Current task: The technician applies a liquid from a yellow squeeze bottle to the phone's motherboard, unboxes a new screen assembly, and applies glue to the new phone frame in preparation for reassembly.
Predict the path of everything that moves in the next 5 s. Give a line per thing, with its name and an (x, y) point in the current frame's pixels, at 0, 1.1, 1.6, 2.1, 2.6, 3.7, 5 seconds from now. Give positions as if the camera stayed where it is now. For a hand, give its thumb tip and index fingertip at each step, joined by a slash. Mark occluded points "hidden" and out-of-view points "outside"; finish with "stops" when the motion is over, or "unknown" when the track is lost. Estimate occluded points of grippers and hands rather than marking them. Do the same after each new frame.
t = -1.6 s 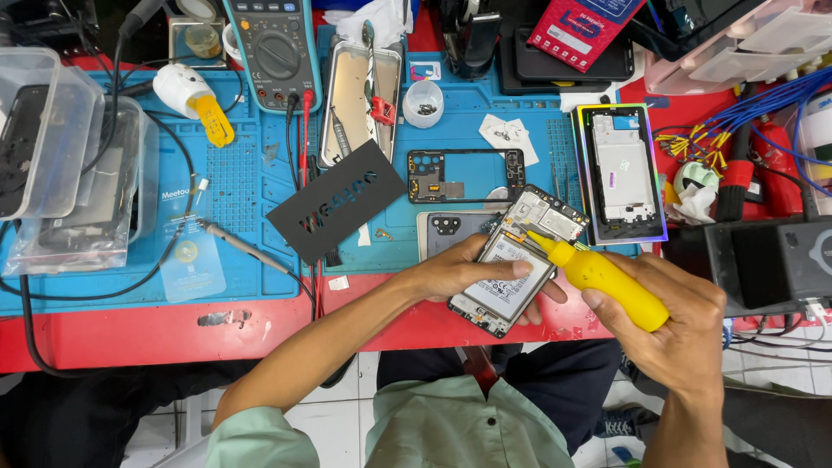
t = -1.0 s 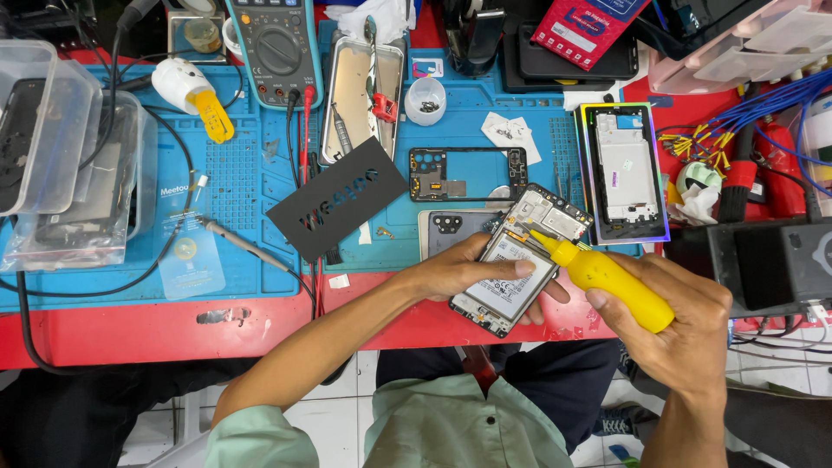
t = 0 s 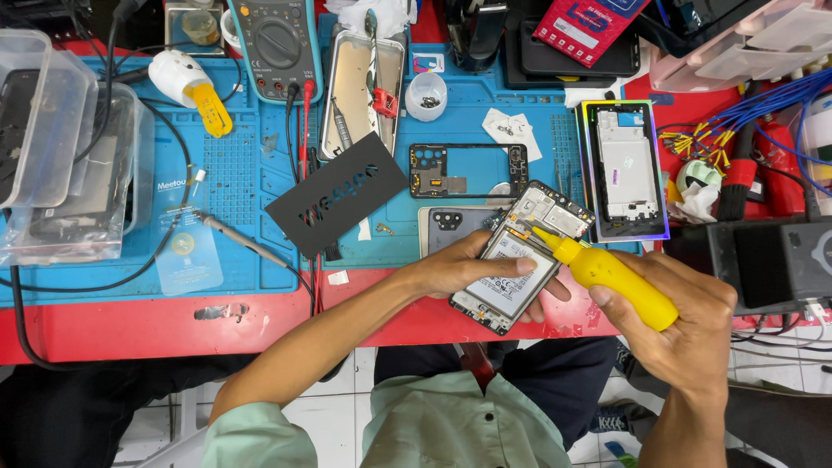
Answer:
yellow squeeze bottle: (618, 281) (581, 300) (585, 299) (586, 280) (588, 267) (583, 275) (599, 282)
phone frame with battery: (520, 260) (496, 224) (497, 225) (497, 226) (498, 225) (497, 223) (499, 212)
left hand: (530, 268)/(559, 269) (511, 253)/(511, 181) (517, 254)/(508, 180) (519, 256)/(509, 180) (520, 256)/(516, 189) (520, 256)/(506, 180) (503, 251)/(505, 163)
right hand: (596, 283)/(601, 260) (560, 307)/(570, 276) (563, 305)/(576, 272) (567, 285)/(578, 257) (570, 271)/(581, 244) (563, 280)/(577, 248) (586, 289)/(594, 267)

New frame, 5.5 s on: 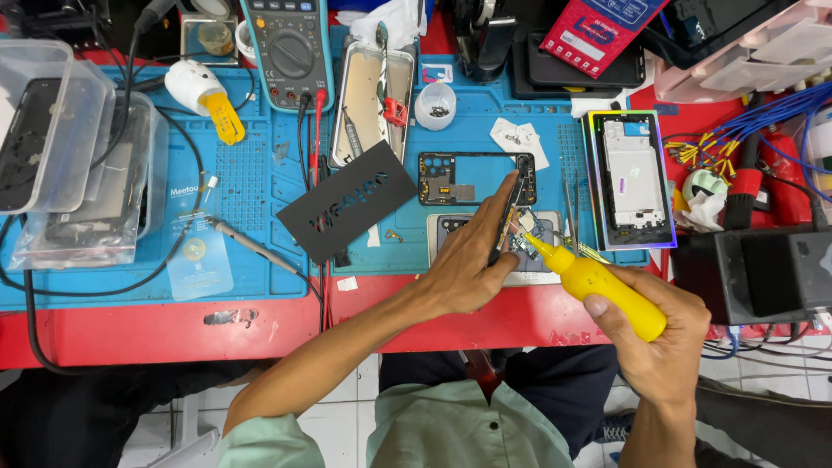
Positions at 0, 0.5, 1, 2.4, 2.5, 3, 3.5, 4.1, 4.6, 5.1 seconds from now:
yellow squeeze bottle: (606, 291) (604, 292) (598, 296) (595, 292) (595, 291) (595, 288) (593, 294) (585, 294) (645, 231) (577, 122)
phone frame with battery: (507, 221) (505, 224) (502, 226) (502, 226) (502, 225) (503, 226) (502, 226) (503, 227) (487, 213) (476, 205)
left hand: (511, 258)/(514, 174) (511, 260)/(514, 174) (514, 255)/(519, 192) (512, 258)/(515, 183) (511, 256)/(515, 188) (511, 261)/(526, 205) (508, 257)/(519, 241) (511, 262)/(523, 242) (502, 237)/(520, 215) (496, 225)/(525, 198)
right hand: (593, 297)/(601, 275) (590, 297)/(601, 275) (585, 301)/(593, 279) (582, 297)/(592, 274) (583, 298)/(593, 273) (582, 295)/(591, 271) (582, 302)/(592, 276) (574, 302)/(581, 276) (640, 251)/(647, 219) (554, 135)/(585, 102)

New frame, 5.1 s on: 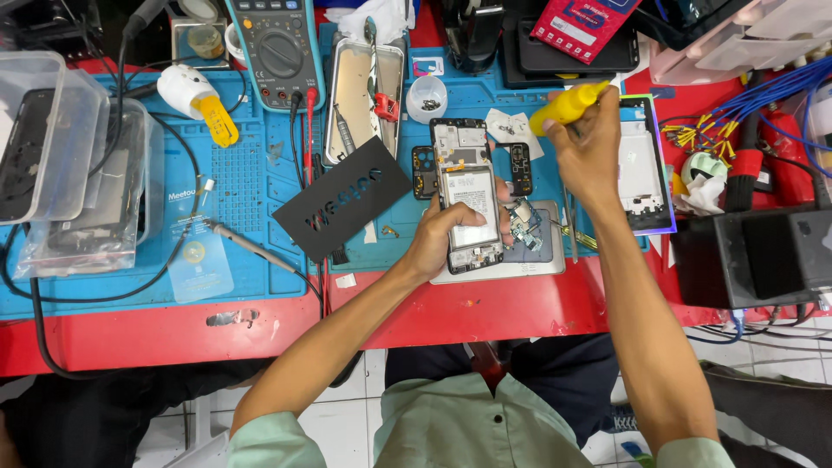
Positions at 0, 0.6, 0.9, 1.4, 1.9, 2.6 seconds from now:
phone frame with battery: (467, 196) (469, 194) (469, 192) (437, 167) stops
metal tweezers: (571, 214) (571, 214) (571, 214) (571, 214) (584, 208) (588, 209)
left hand: (486, 216)/(515, 188) (486, 217)/(517, 187) (484, 215)/(512, 187) (457, 189)/(483, 155) (460, 186)/(485, 155) (453, 187)/(488, 150)
right hand: (546, 122)/(575, 88) (574, 159)/(593, 129) (571, 229)/(572, 220) (563, 253)/(564, 245) (581, 217)/(584, 202) (589, 220)/(593, 216)

